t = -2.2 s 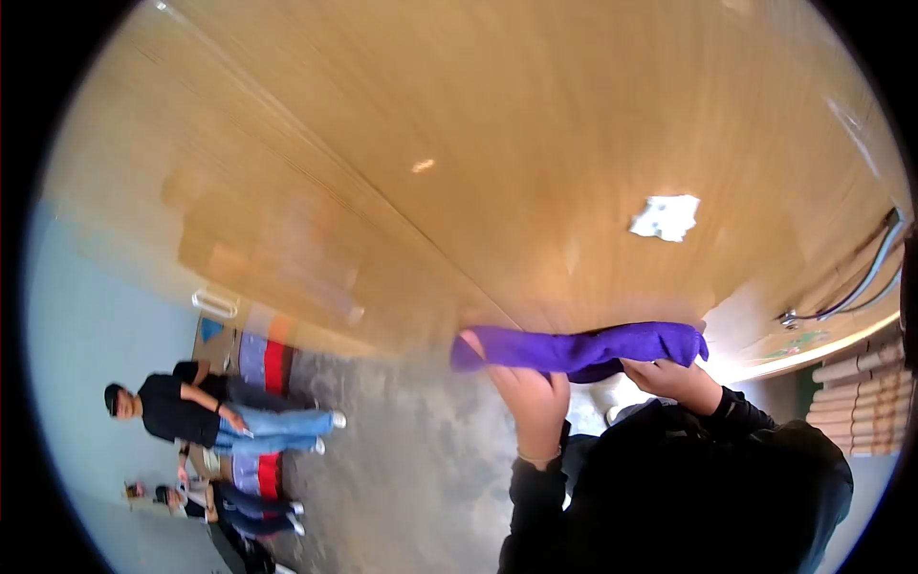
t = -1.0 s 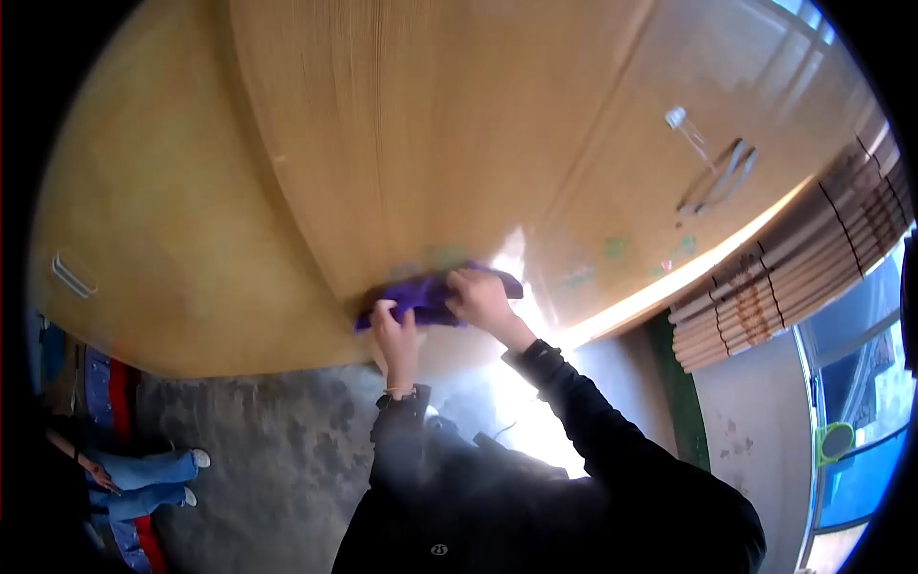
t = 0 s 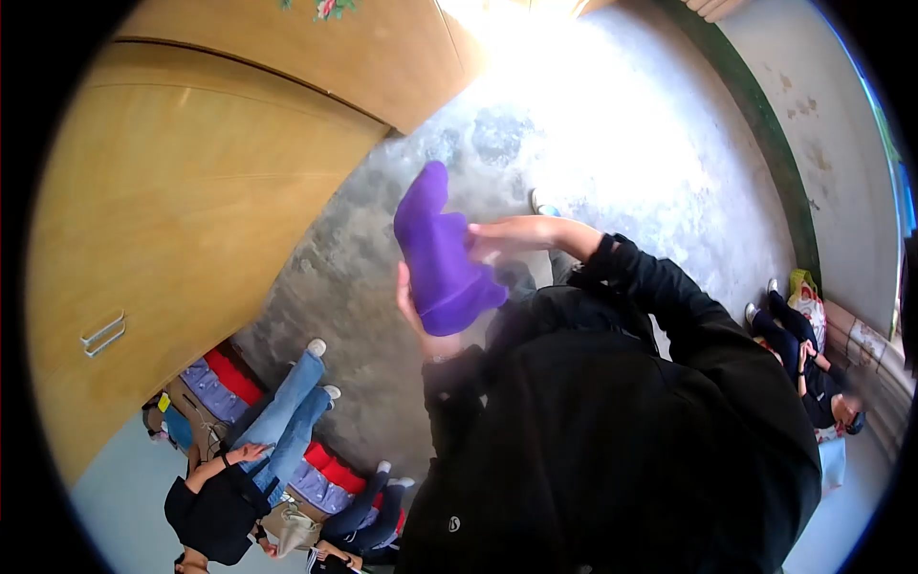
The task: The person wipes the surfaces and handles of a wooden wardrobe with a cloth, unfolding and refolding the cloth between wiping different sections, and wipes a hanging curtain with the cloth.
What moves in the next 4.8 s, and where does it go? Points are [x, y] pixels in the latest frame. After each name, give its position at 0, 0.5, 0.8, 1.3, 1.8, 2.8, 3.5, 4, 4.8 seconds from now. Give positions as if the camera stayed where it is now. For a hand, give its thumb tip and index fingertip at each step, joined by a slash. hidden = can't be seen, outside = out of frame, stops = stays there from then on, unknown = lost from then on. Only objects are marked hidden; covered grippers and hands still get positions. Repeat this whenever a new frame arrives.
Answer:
purple cloth: [443, 258] [402, 320] [412, 312] [476, 287] [520, 216] outside hidden hidden hidden
left hand: [402, 264]/[437, 232] [355, 342]/[377, 310] [390, 344]/[389, 324] [353, 312]/[367, 300] [375, 328]/[378, 329] [208, 239]/[207, 201] unknown
right hand: [476, 227]/[470, 244] [420, 297]/[407, 299] [415, 327]/[406, 321] [535, 171]/[521, 171] [643, 95]/[617, 67] outside unknown

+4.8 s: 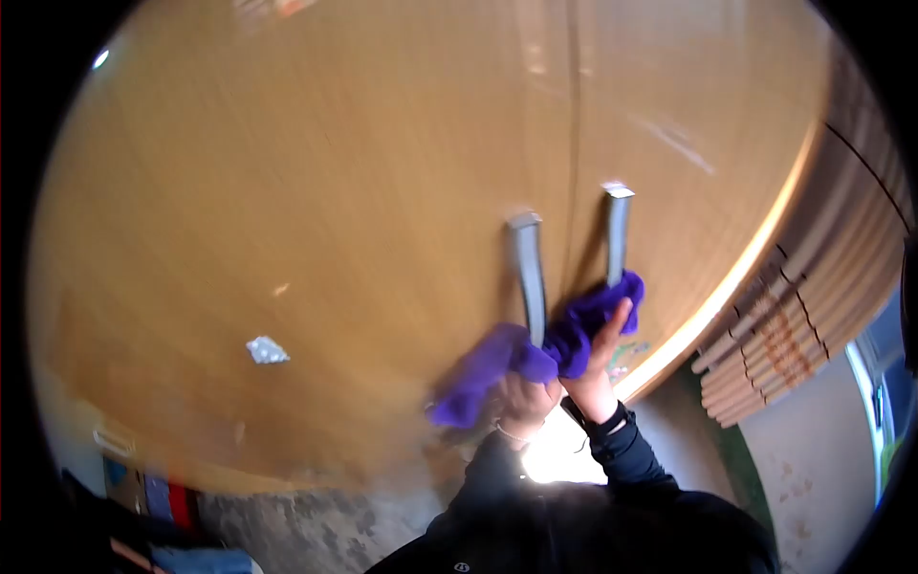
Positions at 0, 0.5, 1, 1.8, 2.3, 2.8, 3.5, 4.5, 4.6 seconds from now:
purple cloth: [542, 352] [521, 395] [277, 444] [294, 464] outside outside outside [314, 570] [305, 561]
left hand: [559, 364]/[524, 344] [522, 402]/[518, 386] [241, 441]/[215, 443] [292, 499]/[270, 489] [397, 556]/[387, 536] outside outside [260, 547]/[271, 542] [253, 543]/[264, 538]
right hand: [560, 325]/[615, 302] [542, 381]/[586, 357] [319, 429]/[305, 401] [291, 472]/[269, 449] outside outside outside [384, 573]/[393, 572] [382, 560]/[390, 557]

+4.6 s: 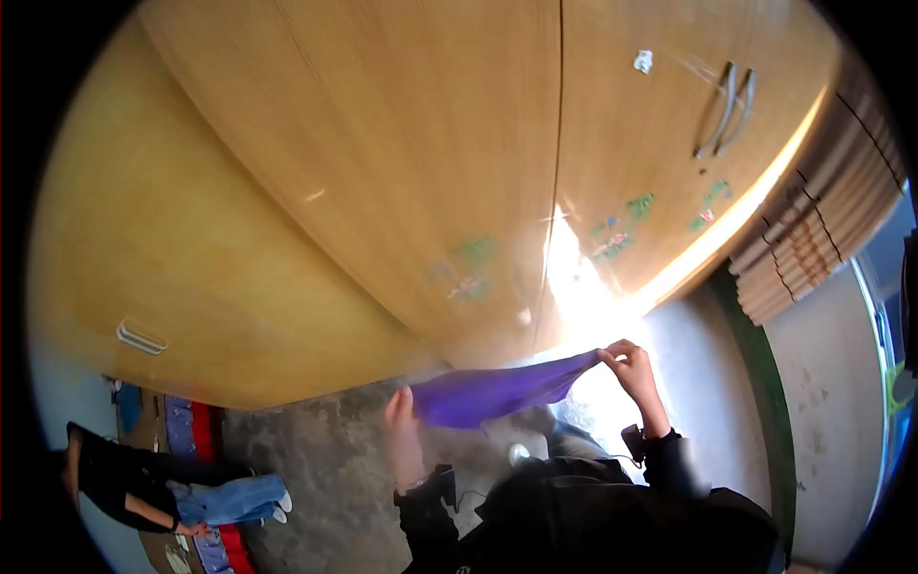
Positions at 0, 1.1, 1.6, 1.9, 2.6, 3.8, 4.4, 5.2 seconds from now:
purple cloth: [495, 392] [428, 150] [587, 71] [665, 67] [573, 198] [490, 266] [743, 105] [715, 156]
left hand: [406, 391]/[412, 386] [409, 196]/[344, 201] [551, 120]/[491, 90] [660, 81]/[624, 45] [541, 216]/[521, 189] [450, 294]/[414, 289] [738, 118]/[712, 78] [703, 151]/[702, 135]
right hand: [603, 350]/[604, 351] [446, 119]/[431, 89] [619, 69]/[641, 39] [689, 74]/[715, 52] [604, 195]/[627, 166] [537, 264]/[526, 246] [750, 103]/[771, 95] [705, 151]/[713, 141]

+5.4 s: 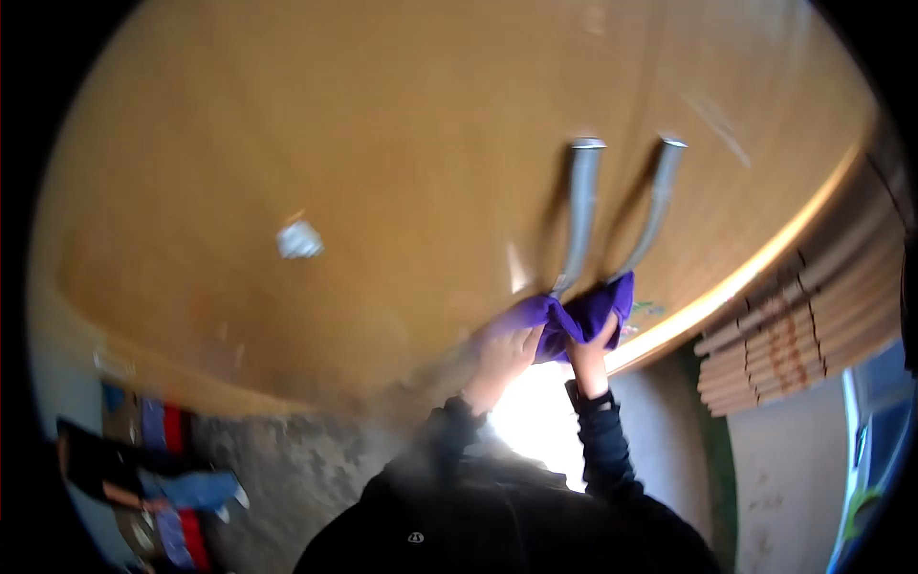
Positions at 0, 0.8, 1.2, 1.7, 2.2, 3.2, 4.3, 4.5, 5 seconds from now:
purple cloth: [562, 319] [185, 310] [187, 326] [230, 374] [332, 398] [548, 290] [758, 229] [779, 232] [796, 161]
left hand: [524, 335]/[519, 319] [175, 324]/[147, 319] [184, 353]/[167, 354] [201, 374]/[179, 372] [290, 399]/[243, 367] [480, 335]/[431, 338] [678, 276]/[694, 250] [747, 247]/[736, 229] [749, 216]/[739, 172]
right hand: [573, 295]/[583, 293] [203, 314]/[192, 283] [170, 343]/[162, 333] [252, 389]/[240, 373] [398, 425]/[410, 394] [612, 287]/[604, 242] [809, 224]/[804, 223] [801, 227]/[802, 210] [824, 160]/[834, 127]

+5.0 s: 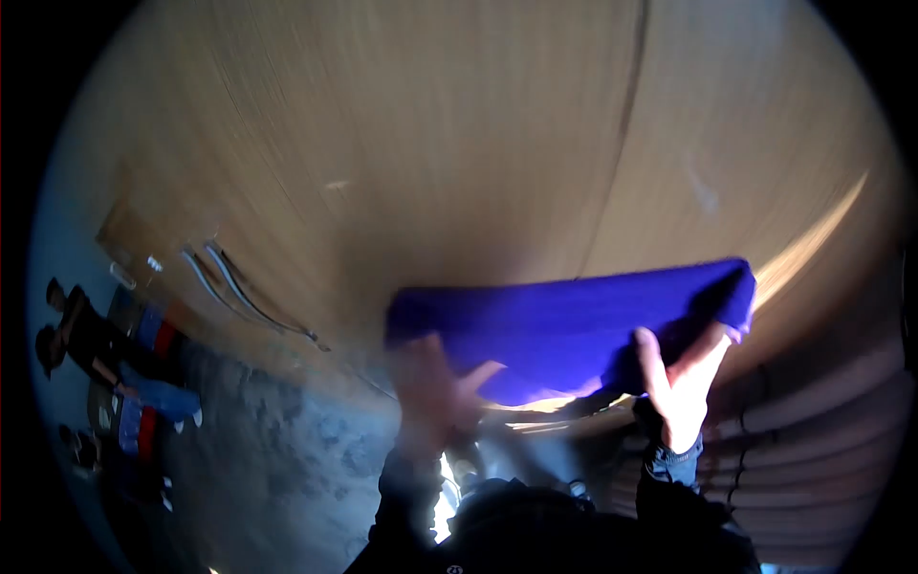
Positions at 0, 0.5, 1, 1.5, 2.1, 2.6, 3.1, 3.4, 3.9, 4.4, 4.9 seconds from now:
purple cloth: [567, 330] [411, 337] [589, 356] [611, 402] [437, 399] [319, 386] [284, 363] [289, 350] [195, 313] [140, 264] [165, 305]
left hand: [494, 366]/[440, 329] [398, 380]/[348, 353] [540, 366]/[481, 341] [569, 411]/[550, 402] [416, 428]/[391, 404] [289, 427]/[261, 405] [249, 384]/[233, 360] [250, 359]/[243, 340] [188, 309]/[178, 297] [146, 283]/[142, 275] unknown
right hand: [645, 337]/[710, 289] [422, 356]/[398, 328] [639, 351]/[691, 323] [654, 392]/[677, 367] [439, 398]/[439, 384] [348, 366]/[359, 344] [340, 358]/[353, 342] [347, 356]/[367, 352] [210, 316]/[214, 301] [133, 266]/[122, 251] [164, 307]/[160, 301]

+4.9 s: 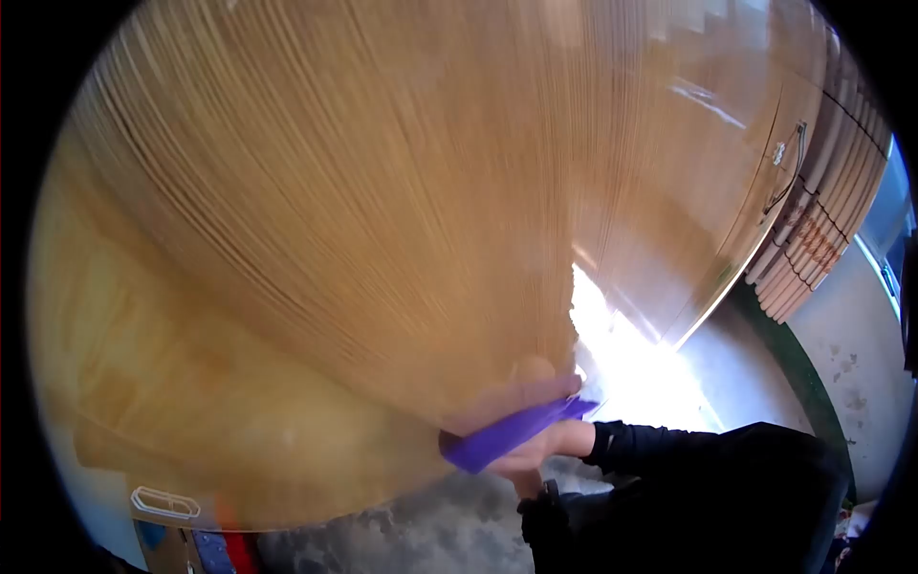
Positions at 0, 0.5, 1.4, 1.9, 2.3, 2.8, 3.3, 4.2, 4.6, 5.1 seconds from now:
purple cloth: [509, 433] [620, 338] [723, 258] [661, 335] [570, 399] [627, 381] [749, 292] [680, 373] [558, 446] [522, 436]
right hand: [490, 451]/[473, 449] [643, 351]/[645, 324] [741, 236]/[751, 213] [689, 325]/[702, 294] [633, 405]/[638, 368] [664, 386]/[657, 361] [749, 305]/[749, 283] [709, 383]/[721, 349] [639, 407]/[667, 361] [571, 399]/[639, 335]

